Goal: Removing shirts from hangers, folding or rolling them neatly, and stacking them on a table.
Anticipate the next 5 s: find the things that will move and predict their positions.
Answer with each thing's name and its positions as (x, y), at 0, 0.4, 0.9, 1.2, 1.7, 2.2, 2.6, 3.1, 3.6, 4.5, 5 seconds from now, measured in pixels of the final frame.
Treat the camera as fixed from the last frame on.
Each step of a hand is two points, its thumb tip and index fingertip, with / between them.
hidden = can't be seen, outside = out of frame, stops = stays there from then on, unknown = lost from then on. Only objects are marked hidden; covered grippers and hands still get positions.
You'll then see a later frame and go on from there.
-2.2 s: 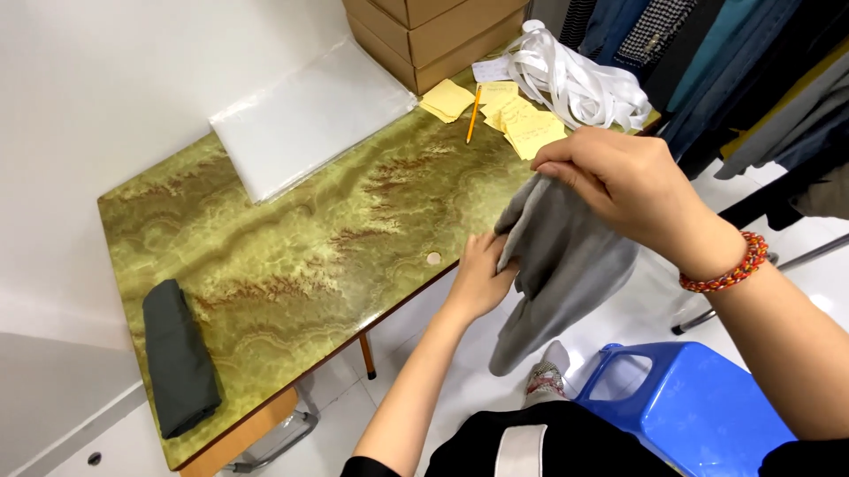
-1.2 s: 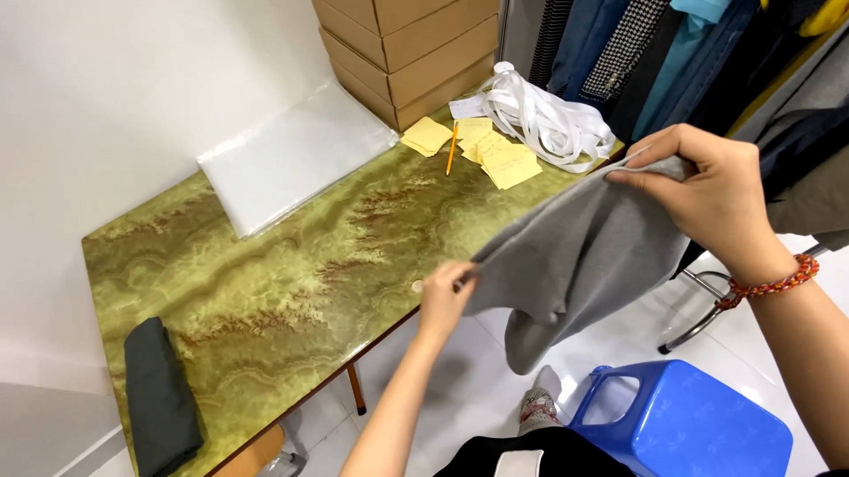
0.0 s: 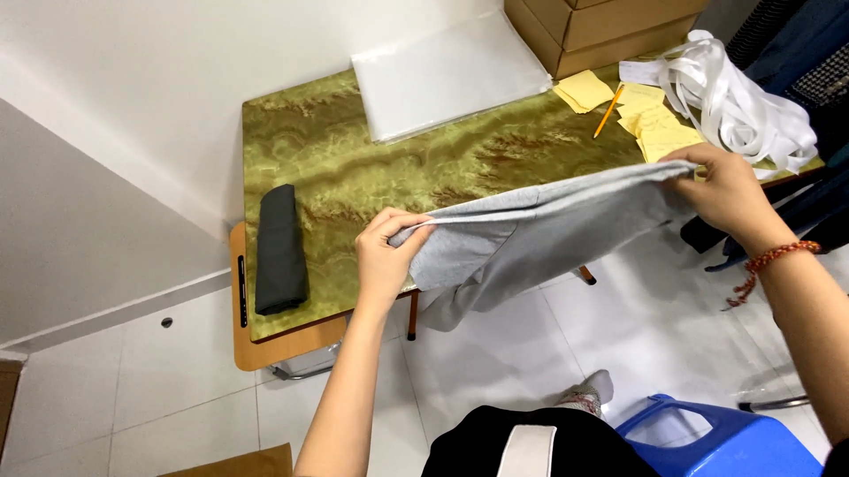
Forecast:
grey T-shirt: (531, 238) (519, 231) (481, 163) (488, 120) (474, 124) (471, 116) (473, 100) (481, 102) (487, 137) (494, 150) (501, 167)
left hand: (432, 226)/(431, 219) (410, 270)/(408, 222) (339, 171)/(330, 195) (352, 111)/(356, 121) (377, 119)/(374, 123) (381, 119)/(378, 115) (395, 105)/(385, 87) (486, 95)/(491, 90) (444, 91)/(429, 95) (449, 111)/(450, 97) (454, 133)/(455, 126)
right hand: (674, 182)/(660, 166) (614, 132)/(602, 117) (551, 18)/(554, 8) outside (466, 50)/(471, 53) (462, 63)/(459, 46) (423, 119)/(417, 115) (491, 90)/(496, 85) (501, 66)/(512, 62) (509, 100)/(503, 89) (519, 110)/(518, 110)

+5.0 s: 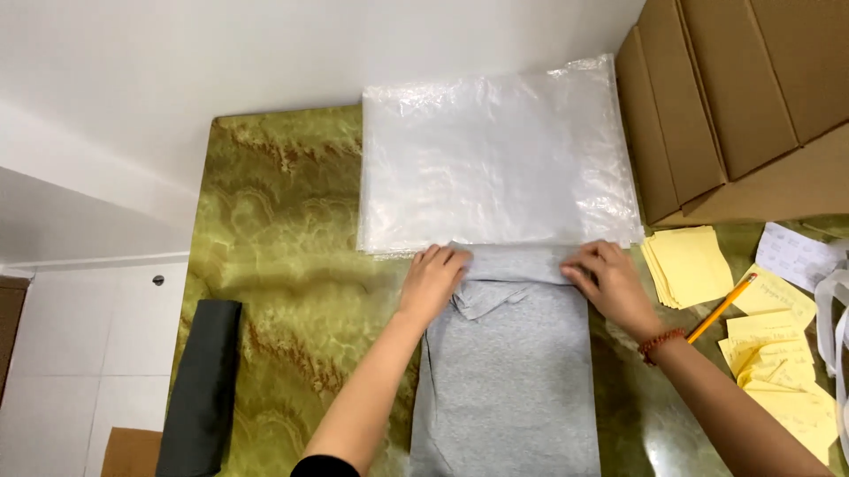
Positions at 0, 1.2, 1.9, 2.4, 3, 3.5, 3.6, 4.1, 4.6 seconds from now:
grey T-shirt: (507, 358) (498, 402) (492, 403) (492, 395) (486, 415) (476, 422) (476, 395) (478, 403) (465, 364)
left hand: (462, 273)/(466, 261) (445, 337)/(435, 291) (426, 336)/(427, 312) (415, 346)/(408, 338) (423, 382)/(439, 351) (423, 399)/(429, 359) (414, 389)/(426, 347) (429, 424)/(415, 369) (447, 413)/(420, 362)
right hand: (563, 274)/(564, 266) (548, 339)/(546, 311) (546, 324)/(538, 298) (555, 331)/(557, 323) (536, 398)/(540, 379) (517, 393)/(516, 360) (528, 377)/(522, 355) (519, 399)/(521, 335) (495, 383)/(491, 327)

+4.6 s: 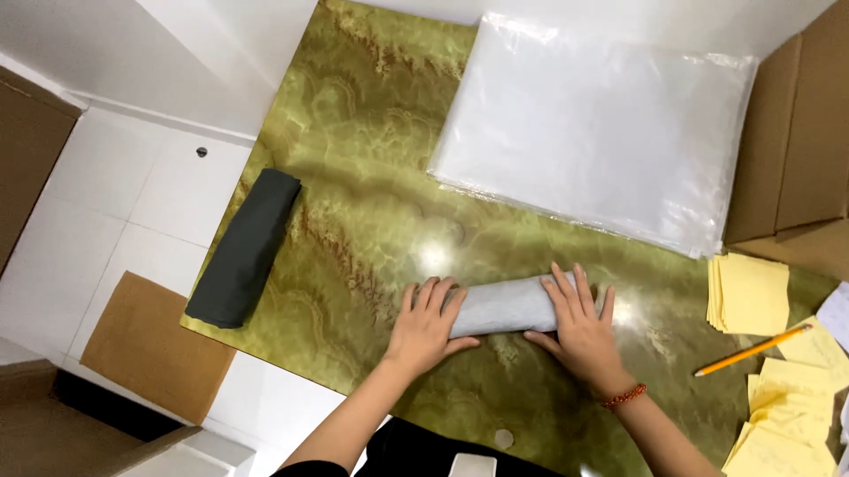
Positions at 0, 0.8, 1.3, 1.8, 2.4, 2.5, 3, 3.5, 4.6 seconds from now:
grey T-shirt: (507, 306) (322, 274) (282, 266) hidden hidden hidden hidden hidden hidden
left hand: (475, 343)/(467, 289) (323, 292)/(332, 260) (330, 284)/(324, 245) (569, 380)/(577, 379) outside unknown
right hand: (526, 334)/(542, 281) (419, 315)/(428, 279) (413, 332)/(430, 294) outside outside unknown

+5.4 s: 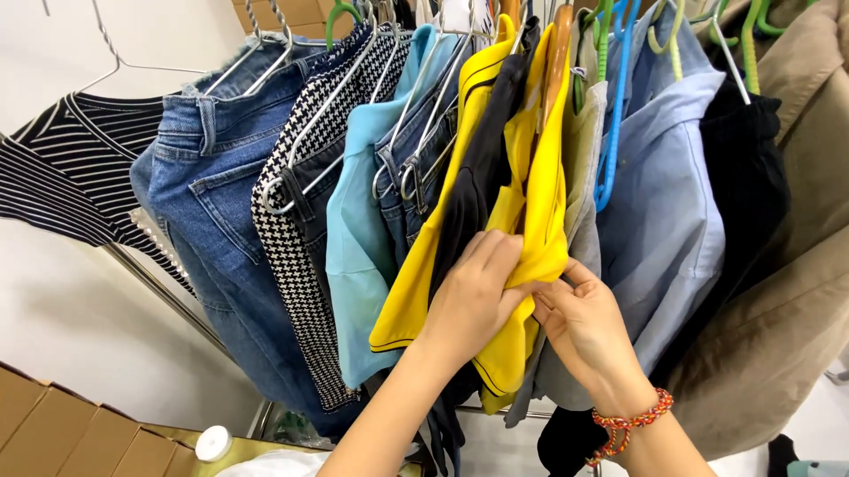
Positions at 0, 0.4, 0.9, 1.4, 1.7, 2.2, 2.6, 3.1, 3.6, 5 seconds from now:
yellow polo shirt with black trim: (531, 245) (529, 248) (512, 271) (479, 270) (467, 279) (479, 295) (508, 314) (521, 291) (516, 287) outside
wooden hanger: (554, 69) (554, 69) (554, 69) (554, 69) (554, 69) (554, 69) (512, 118) (495, 82) (552, 42) outside
left hand: (540, 282)/(522, 261) (520, 271)/(525, 265) (504, 266)/(513, 272) (470, 250)/(479, 254) (470, 249)/(469, 254) (453, 251)/(465, 258) (471, 251)/(449, 256) (517, 205)/(515, 185) (525, 268)/(533, 254) outside
right hand: (531, 275)/(536, 251) (530, 268)/(527, 248) (563, 237)/(521, 236) (482, 231)/(475, 216) (469, 241)/(470, 213) (485, 238)/(472, 185) (455, 235)/(438, 223) (448, 65)/(441, 33) outside outside

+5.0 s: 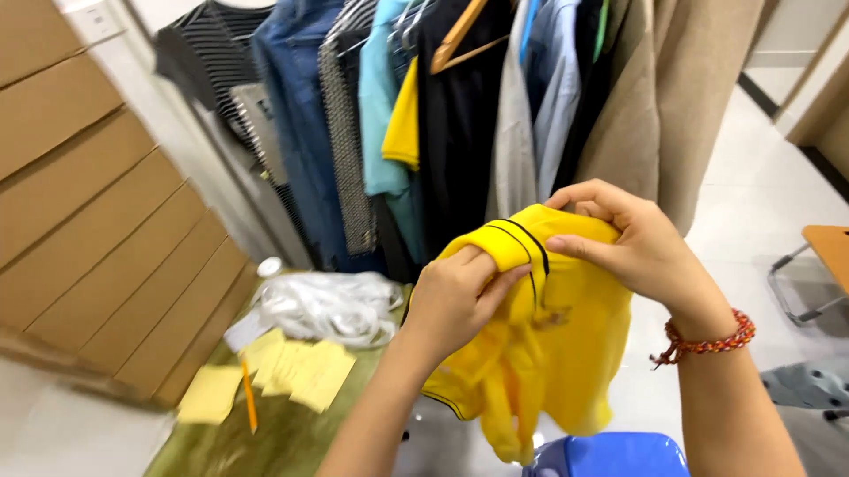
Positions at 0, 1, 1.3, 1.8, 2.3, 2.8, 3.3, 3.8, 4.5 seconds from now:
yellow polo shirt with black trim: (537, 325) outside outside outside outside outside outside outside outside
left hand: (524, 274)/(507, 267) outside outside outside outside outside outside outside outside
right hand: (550, 241)/(546, 212) outside outside outside outside outside outside outside outside

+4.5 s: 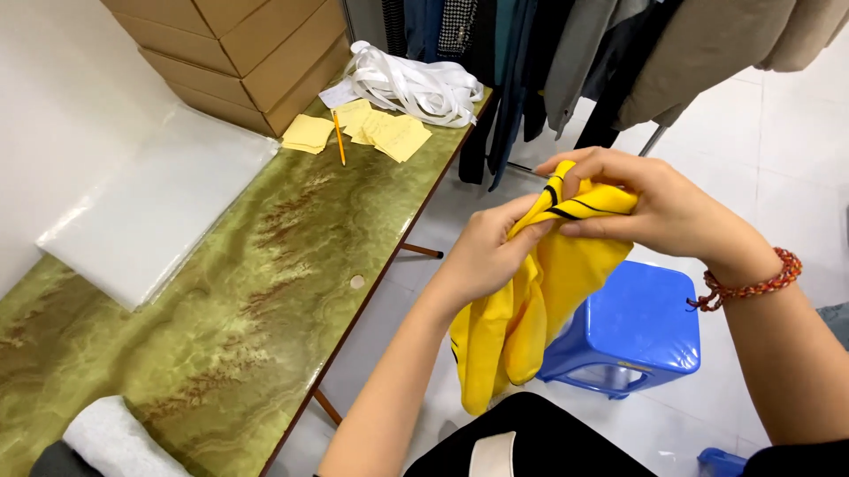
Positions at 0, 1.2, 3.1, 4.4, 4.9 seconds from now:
yellow polo shirt with black trim: (537, 285) (561, 213) (453, 226) (212, 225) (170, 202)
left hand: (548, 219)/(563, 210) (487, 292)/(475, 293) (333, 265)/(333, 275) (54, 333)/(50, 324) (43, 284)/(49, 287)
right hand: (568, 229)/(564, 195) (610, 136)/(623, 108) (506, 128)/(515, 121) unknown

